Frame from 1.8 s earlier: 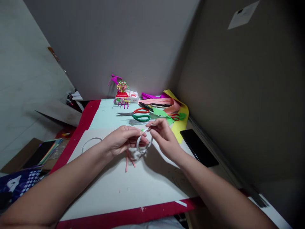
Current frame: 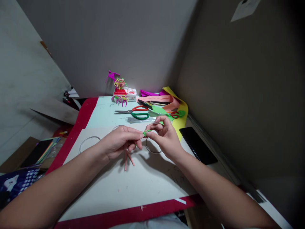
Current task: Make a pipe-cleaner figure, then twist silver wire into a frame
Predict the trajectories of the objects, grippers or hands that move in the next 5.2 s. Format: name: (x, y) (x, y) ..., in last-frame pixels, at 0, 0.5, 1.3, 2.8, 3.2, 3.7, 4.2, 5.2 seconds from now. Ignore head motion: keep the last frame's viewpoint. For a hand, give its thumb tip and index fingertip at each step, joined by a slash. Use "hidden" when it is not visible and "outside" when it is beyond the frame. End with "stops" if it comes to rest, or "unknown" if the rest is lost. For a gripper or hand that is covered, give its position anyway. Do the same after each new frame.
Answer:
small green paper craft piece: (145, 134) (144, 128) (143, 128) (140, 125) (144, 126) (146, 129) stops
left hand: (145, 137)/(143, 144) (144, 134)/(142, 140) (144, 136)/(145, 140) (139, 128)/(140, 126) (141, 130)/(143, 128) (144, 131)/(147, 132) (145, 131)/(144, 141) (145, 133)/(146, 136)
right hand: (147, 134)/(158, 125) (151, 131)/(152, 131) (146, 132)/(147, 132) (145, 138)/(141, 125) (148, 130)/(148, 129) (147, 132)/(149, 131) (147, 133)/(148, 129) (147, 132)/(146, 128)

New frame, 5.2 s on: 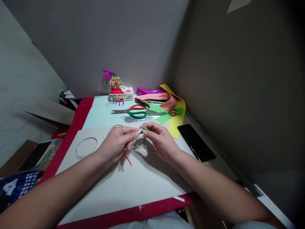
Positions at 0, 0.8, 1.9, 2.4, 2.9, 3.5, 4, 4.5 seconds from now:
small green paper craft piece: (143, 129) (139, 132) (139, 132) (139, 128) (143, 130) (141, 132) (139, 134) (141, 132)
left hand: (141, 132)/(142, 135) (140, 133)/(140, 137) (140, 135)/(141, 136) (137, 128)/(137, 132) (140, 131)/(139, 136) (141, 134)/(139, 138) (139, 133)/(141, 136) (139, 138)/(143, 137)
right hand: (143, 131)/(142, 127) (145, 133)/(141, 134) (142, 134)/(140, 133) (150, 126)/(146, 122) (148, 131)/(149, 129) (146, 133)/(144, 134) (143, 137)/(139, 136) (143, 131)/(143, 132)

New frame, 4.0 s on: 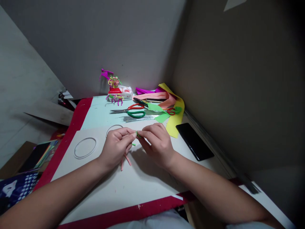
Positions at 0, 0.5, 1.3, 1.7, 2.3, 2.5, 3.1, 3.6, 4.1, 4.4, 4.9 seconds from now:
left hand: (137, 133)/(139, 136) (137, 138)/(141, 136) (139, 135)/(138, 143) (138, 134)/(137, 140) (136, 133)/(136, 138) (137, 132)/(132, 138) (140, 135)/(139, 140) (138, 135)/(132, 142) (138, 135)/(137, 140) (137, 136)/(141, 139) (139, 138)/(136, 145)
right hand: (141, 137)/(137, 135) (141, 131)/(141, 131) (141, 134)/(139, 134) (141, 134)/(137, 131) (141, 131)/(142, 132) (140, 131)/(142, 131) (142, 135)/(139, 135) (143, 138)/(138, 137) (142, 134)/(139, 132) (143, 134)/(138, 135) (140, 136)/(141, 134)

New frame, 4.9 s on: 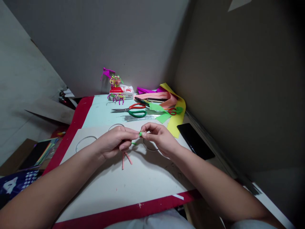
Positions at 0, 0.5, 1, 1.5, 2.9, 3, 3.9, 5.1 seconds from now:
thin white tape roll: (152, 141) (152, 141) (148, 142) (146, 136) (138, 130) (137, 130) (140, 140) (150, 146)
left hand: (140, 137)/(138, 144) (138, 131)/(140, 134) (132, 125)/(131, 129) (141, 135)/(146, 139) (140, 139)/(139, 139) (139, 139)/(139, 140) (142, 133)/(140, 136) (141, 139)/(143, 140)
right hand: (142, 135)/(143, 133) (148, 125)/(144, 125) (147, 131)/(143, 132) (151, 125)/(146, 126) (146, 132)/(140, 133) (146, 132)/(141, 134) (145, 132)/(143, 121) (142, 134)/(149, 119)

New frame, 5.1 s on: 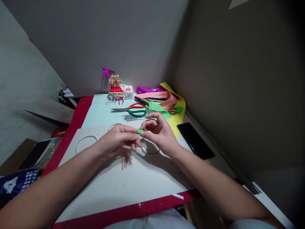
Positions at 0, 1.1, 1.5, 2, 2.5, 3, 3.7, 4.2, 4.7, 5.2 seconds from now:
left hand: (141, 138)/(143, 139) (141, 131)/(140, 137) (140, 131)/(136, 138) (141, 134)/(136, 142) (143, 135)/(141, 139) (140, 130)/(137, 137) (141, 133)/(140, 134) (141, 133)/(140, 135) (141, 133)/(140, 135) (137, 133)/(136, 135)
right hand: (141, 133)/(149, 118) (143, 130)/(152, 123) (144, 131)/(153, 126) (141, 134)/(146, 120) (145, 127)/(151, 121) (143, 129)/(143, 129) (142, 130)/(142, 131) (144, 131)/(142, 134) (145, 132)/(142, 133) (144, 136)/(138, 131)

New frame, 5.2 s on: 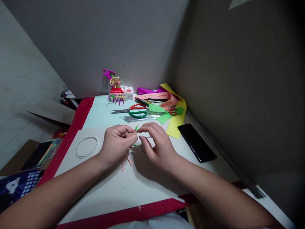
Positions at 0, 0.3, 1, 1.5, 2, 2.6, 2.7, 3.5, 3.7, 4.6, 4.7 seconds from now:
small green paper craft piece: (136, 129) (135, 128) (135, 130) (136, 129) (138, 128) (140, 130) (140, 130) (140, 135) stops
left hand: (137, 135)/(136, 137) (135, 135)/(135, 136) (135, 135)/(133, 136) (135, 135)/(134, 135) (139, 132)/(137, 135) (141, 131)/(138, 137) (141, 132)/(138, 136) (140, 139)/(137, 142) (139, 141)/(137, 142) (139, 141)/(136, 144) (139, 139)/(138, 141)
right hand: (144, 138)/(138, 133) (143, 140)/(136, 131) (141, 141)/(137, 130) (144, 143)/(136, 129) (151, 132)/(144, 125) (143, 132)/(142, 131) (147, 130)/(144, 130) (145, 138)/(143, 141) (146, 138)/(143, 142) (144, 138)/(143, 143) (148, 135)/(146, 140)

